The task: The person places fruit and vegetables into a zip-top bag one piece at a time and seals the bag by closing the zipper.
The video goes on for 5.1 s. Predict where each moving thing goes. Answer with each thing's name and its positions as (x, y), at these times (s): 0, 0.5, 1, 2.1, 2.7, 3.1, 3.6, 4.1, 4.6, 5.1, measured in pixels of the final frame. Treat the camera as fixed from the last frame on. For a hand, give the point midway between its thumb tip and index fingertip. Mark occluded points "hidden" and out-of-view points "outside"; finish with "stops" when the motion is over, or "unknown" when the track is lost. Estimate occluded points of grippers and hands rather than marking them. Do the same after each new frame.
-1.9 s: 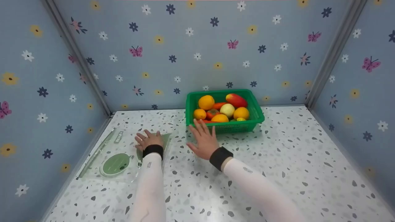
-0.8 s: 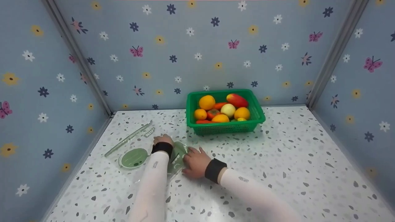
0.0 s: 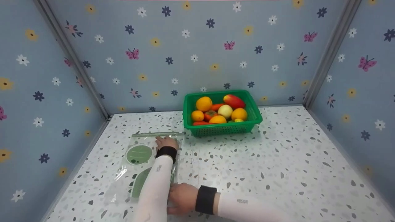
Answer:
clear zip-top bag with green print: (146, 165) (149, 163) (161, 161) (161, 162) (141, 162) (161, 154) (176, 151) (175, 150) (172, 149) (170, 149)
left hand: (166, 137) (177, 144) (190, 160) (189, 150) (161, 132) (183, 128) (199, 132) (184, 126) (179, 122) (179, 123)
right hand: (162, 201) (186, 157) (204, 152) (198, 163) (189, 158) (197, 139) (206, 132) (208, 132) (205, 134) (216, 121)

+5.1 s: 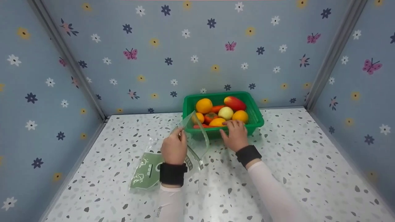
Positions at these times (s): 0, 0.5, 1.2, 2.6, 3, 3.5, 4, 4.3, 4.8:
green plastic basket: (222, 115) (223, 115) (232, 125) (243, 140) stops
large orange: (204, 106) (204, 106) (211, 114) (219, 128) stops
carrot with green stem: (203, 126) (203, 126) (211, 137) (220, 157) stops
red and yellow mango: (235, 103) (235, 103) (245, 112) (256, 126) stops
small orange: (198, 118) (198, 118) (205, 127) (211, 143) stops
right hand: (217, 124) (215, 126) (224, 137) (235, 160) (232, 143) (221, 114) (212, 118) (209, 121) (209, 123)

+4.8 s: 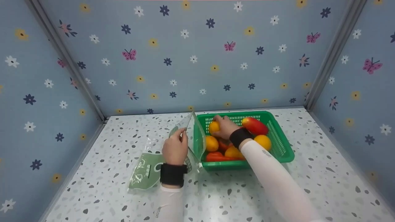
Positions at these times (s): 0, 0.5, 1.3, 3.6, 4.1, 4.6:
clear zip-top bag with green print: (168, 155) (168, 155) (168, 155) (179, 156) stops
large orange: (217, 128) (219, 124) (214, 119) hidden hidden hidden
right hand: (208, 124) (210, 120) (208, 112) unknown

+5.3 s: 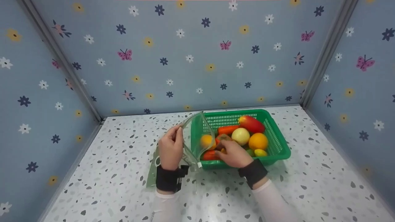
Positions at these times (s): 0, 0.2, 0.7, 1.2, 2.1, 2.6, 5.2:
carrot with green stem: (214, 155) (212, 156) (216, 153) (227, 138) (261, 120) (214, 134) hidden
right hand: (211, 148) (205, 151) (206, 151) (223, 134) (272, 110) (222, 125) (176, 147)

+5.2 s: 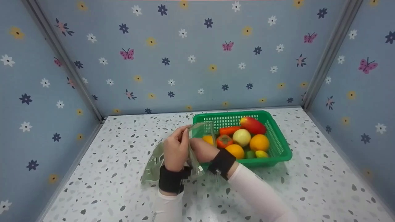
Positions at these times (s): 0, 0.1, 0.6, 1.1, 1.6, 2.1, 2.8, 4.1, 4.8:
red and yellow mango: (253, 126) (253, 126) (253, 126) (253, 126) (250, 123) (250, 123) (247, 110) (238, 118) (210, 127)
right hand: (178, 148) (179, 145) (200, 123) (228, 108) (243, 116) (244, 117) (242, 99) (240, 109) (208, 121)

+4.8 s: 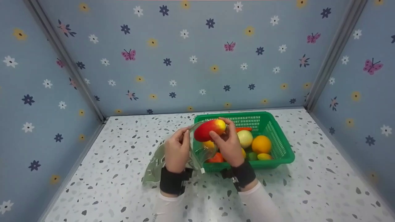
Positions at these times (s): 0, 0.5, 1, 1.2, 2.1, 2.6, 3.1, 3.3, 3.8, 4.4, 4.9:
red and yellow mango: (210, 130) (192, 144) (168, 164) (167, 164) (165, 164) hidden hidden hidden hidden hidden hidden
small orange: (210, 144) (210, 144) (210, 144) (210, 144) (210, 144) (210, 144) (210, 144) (210, 144) (208, 142) (208, 139) (208, 134)
right hand: (210, 122) (188, 139) (184, 158) (184, 157) (188, 145) (218, 120) (206, 120) (201, 129) (199, 144) (197, 140) (199, 134)

